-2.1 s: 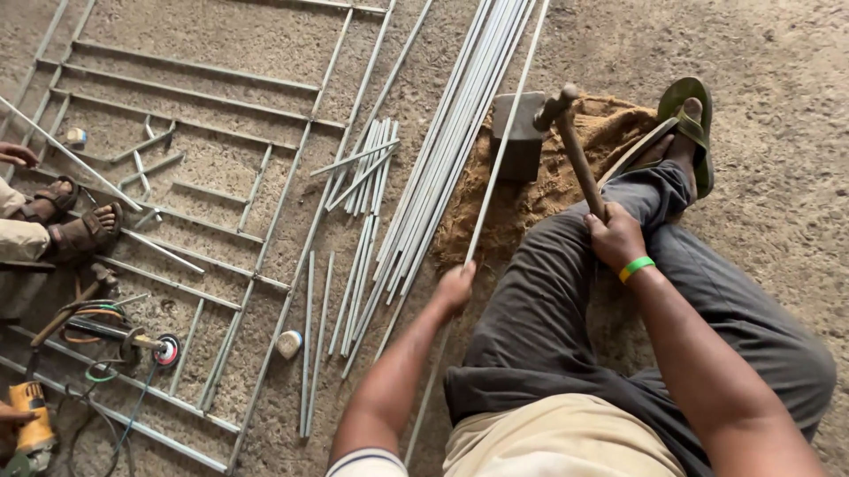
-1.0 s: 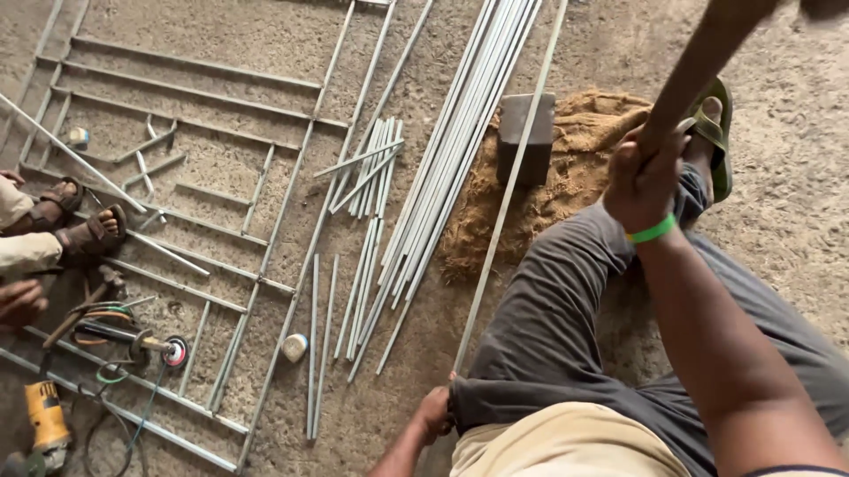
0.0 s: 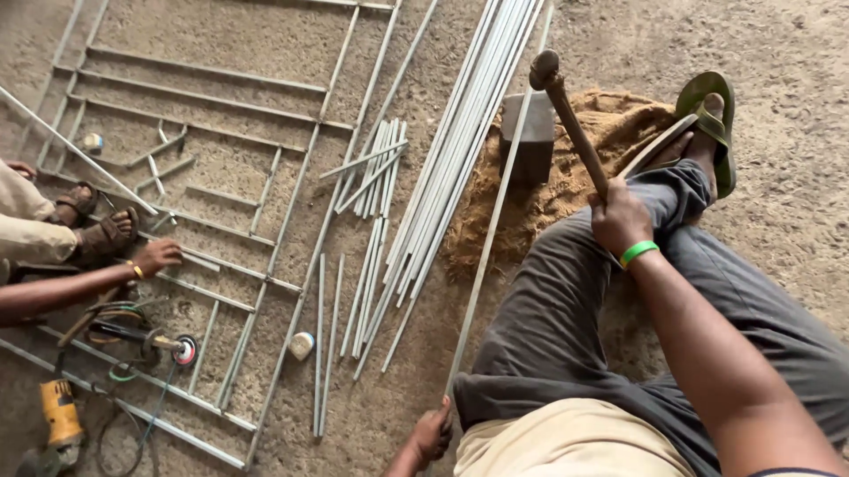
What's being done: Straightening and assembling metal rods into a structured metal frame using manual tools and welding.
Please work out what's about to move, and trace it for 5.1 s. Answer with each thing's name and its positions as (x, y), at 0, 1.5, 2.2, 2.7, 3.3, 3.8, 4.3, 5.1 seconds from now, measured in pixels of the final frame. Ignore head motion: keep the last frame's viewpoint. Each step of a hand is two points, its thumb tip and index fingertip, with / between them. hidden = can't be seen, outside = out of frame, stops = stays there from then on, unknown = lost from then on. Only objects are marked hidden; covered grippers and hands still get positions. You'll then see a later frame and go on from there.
wooden-handled hammer: (573, 133) (589, 174) (607, 163) (666, 42) (652, 58) (574, 80) (575, 121) (580, 153)
long square metal rod: (488, 245) (571, 207) (485, 221) (485, 241) (486, 260) (494, 257) (489, 244) (509, 217)
left hand: (448, 394)/(439, 427) (539, 75)/(578, 109) (455, 340)/(460, 347) unknown
right hand: (595, 198)/(609, 189) (608, 214)/(621, 220) (613, 219)/(625, 223) (627, 118)/(640, 114) (615, 132)/(627, 131) (596, 163)/(601, 161) (593, 189)/(605, 180) (604, 215)/(617, 211)

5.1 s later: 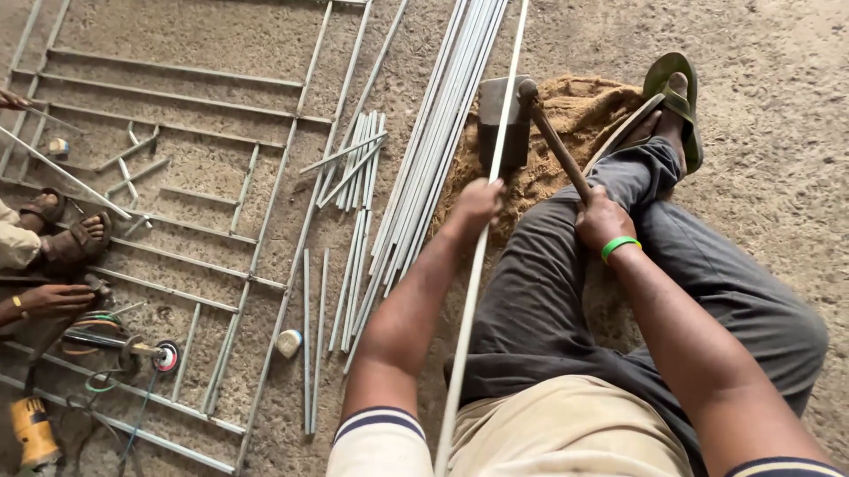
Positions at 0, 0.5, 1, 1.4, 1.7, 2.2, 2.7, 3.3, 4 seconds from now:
wooden-handled hammer: (554, 143) (567, 168) (568, 166) (564, 162) (561, 158) (555, 142) (563, 108) (538, 60) (538, 83)
long square metal rod: (488, 209) (569, 154) (570, 159) (561, 155) (574, 154) (481, 189) (480, 206) (473, 207) (468, 236)
left hand: (498, 183)/(507, 193) (521, 45)/(547, 63) (516, 33)/(566, 66) (502, 38)/(557, 69) (505, 25)/(552, 48) (490, 172)/(493, 186) (436, 358)/(442, 379) (427, 398)/(427, 429) (423, 415)/(420, 449)
right hand: (580, 203)/(593, 199) (579, 210)/(592, 198) (588, 198)/(590, 203) (582, 199)/(587, 198) (582, 206)/(591, 196) (575, 201)/(589, 193) (586, 178)/(587, 185) (564, 143)/(571, 140) (560, 142)/(572, 138)

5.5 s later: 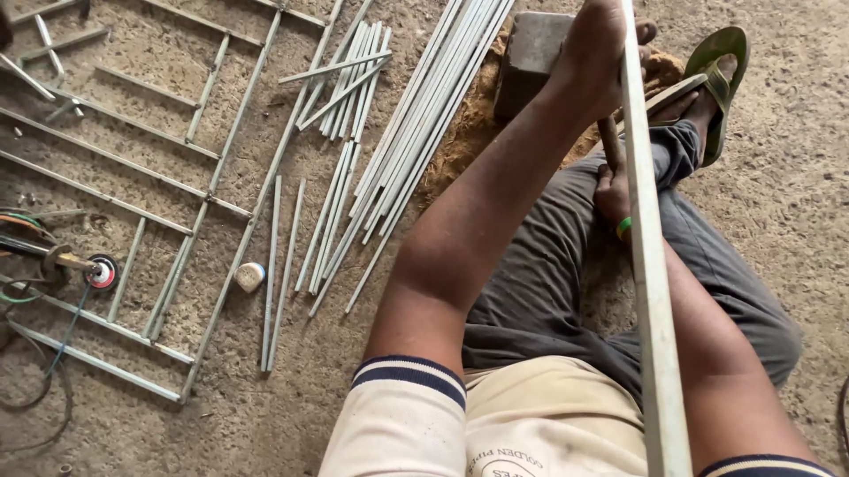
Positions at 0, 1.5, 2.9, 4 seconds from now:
wooden-handled hammer: (608, 130) (679, 35) (608, 60) (614, 114)
long square metal rod: (637, 133) (476, 188) (478, 172) (614, 111)
left hand: outside/(635, 2) (419, 313)/(435, 335) (399, 342)/(395, 367) outside
right hand: (604, 165)/(616, 150) (633, 96)/(638, 100) (603, 131)/(619, 131) (608, 154)/(620, 158)

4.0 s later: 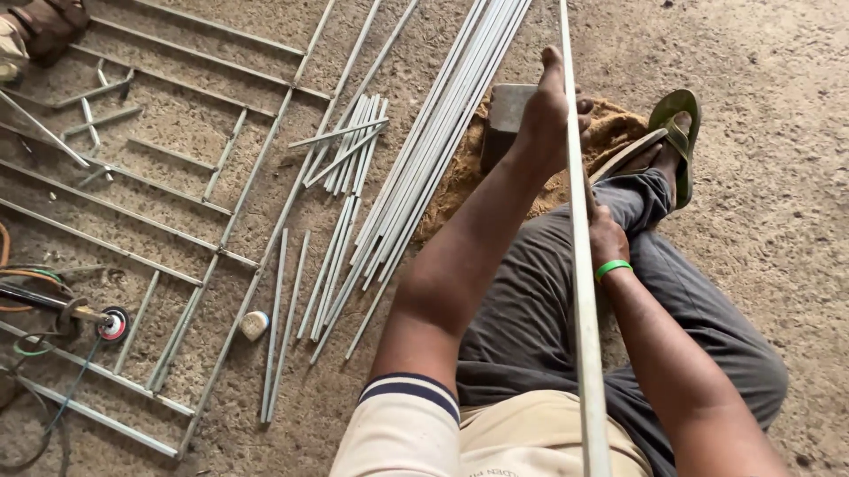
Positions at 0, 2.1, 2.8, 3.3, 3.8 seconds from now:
wooden-handled hammer: (586, 179) (572, 146) (568, 173) (576, 195) (575, 195)
long square metal rod: (577, 179) (458, 263) (508, 224) (592, 192) (593, 190)
left hand: (540, 55)/(578, 82) outside/(382, 453) (510, 178)/(533, 196) (548, 71)/(596, 104) (542, 67)/(598, 100)
right hand: (584, 214)/(596, 217) (581, 212)/(596, 205) (583, 228)/(598, 226) stops

